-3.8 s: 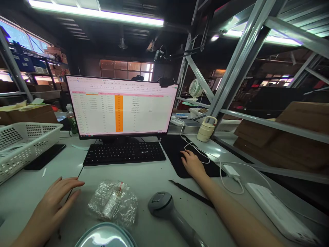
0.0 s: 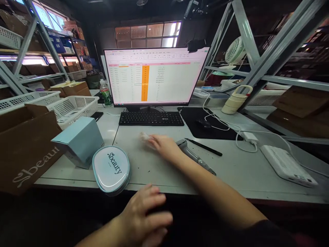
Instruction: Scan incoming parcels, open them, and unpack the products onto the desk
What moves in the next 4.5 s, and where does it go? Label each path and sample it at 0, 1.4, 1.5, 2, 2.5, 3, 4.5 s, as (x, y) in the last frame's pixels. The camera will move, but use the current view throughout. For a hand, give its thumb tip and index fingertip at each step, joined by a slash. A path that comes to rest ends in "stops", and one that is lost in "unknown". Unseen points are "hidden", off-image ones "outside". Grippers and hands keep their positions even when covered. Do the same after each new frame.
clear bubble wrap bag: (147, 139) (151, 166) (151, 168) (160, 176) (157, 169) (156, 171) (156, 166)
small white-capped bottle: hidden (150, 164) (150, 166) (157, 173) (153, 170) (154, 171) (158, 172)
slim black utility knife: (204, 147) (204, 147) (204, 147) (204, 147) (204, 147) (205, 138) (192, 167)
left hand: (160, 234)/(169, 220) (144, 164)/(146, 160) (149, 170)/(150, 162) (153, 174)/(149, 155) (157, 181)/(151, 175) (145, 170)/(153, 163) (151, 176)/(157, 182)
right hand: (149, 141)/(148, 142) (167, 178)/(158, 170) (167, 176)/(159, 172) (164, 177)/(162, 178) (181, 151)/(175, 141) (205, 146)/(201, 139) (168, 168)/(166, 171)

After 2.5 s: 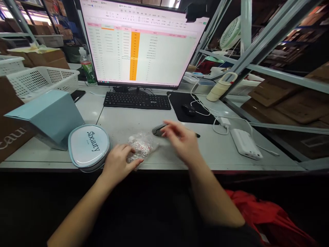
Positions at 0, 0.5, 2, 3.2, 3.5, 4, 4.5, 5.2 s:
clear bubble wrap bag: (141, 147) (139, 149) (139, 144) (144, 148) (143, 151) (151, 142) (139, 128) hidden
small white-capped bottle: (138, 149) (137, 149) (138, 151) (142, 153) (142, 156) (145, 148) (161, 155) (125, 129)
slim black utility knife: (192, 133) (189, 119) (178, 141) (189, 140) stops
left hand: (140, 158)/(134, 153) (129, 148)/(137, 142) (134, 154)/(140, 159) (130, 158)/(138, 164) (131, 156)/(136, 166) (138, 157)/(139, 151) (155, 157)/(156, 150) (126, 128)/(135, 125)
right hand: (165, 129)/(161, 120) (187, 126)/(185, 120) (150, 145)/(149, 148) (166, 134)/(156, 129) (147, 148)/(142, 149) (154, 127)/(152, 129) (140, 119)/(140, 120) (123, 149)/(117, 141)

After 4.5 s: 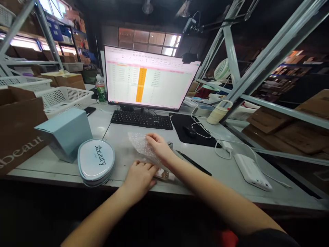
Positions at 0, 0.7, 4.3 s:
clear bubble wrap bag: (143, 145) hidden (144, 154)
small white-capped bottle: (163, 174) (133, 144) (128, 157)
left hand: (156, 176)/(158, 168) (133, 144)/(140, 142) (128, 163)/(132, 151)
right hand: (144, 137)/(144, 137) (126, 164)/(121, 155) (189, 127)/(188, 125)

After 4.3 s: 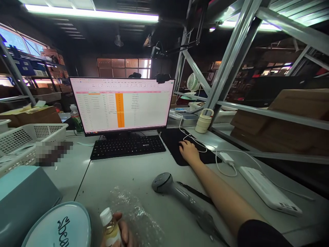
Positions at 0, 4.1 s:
left hand: (112, 242)/(117, 215) (119, 236)/(121, 213)

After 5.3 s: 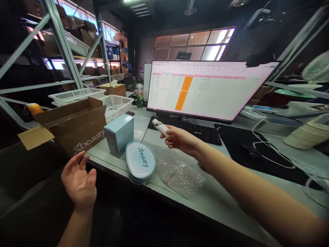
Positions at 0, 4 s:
clear bubble wrap bag: (178, 174) (130, 158)
left hand: (98, 168)/(77, 159) (93, 185)/(106, 150)
right hand: (165, 131)/(158, 126) (121, 154)/(123, 151)

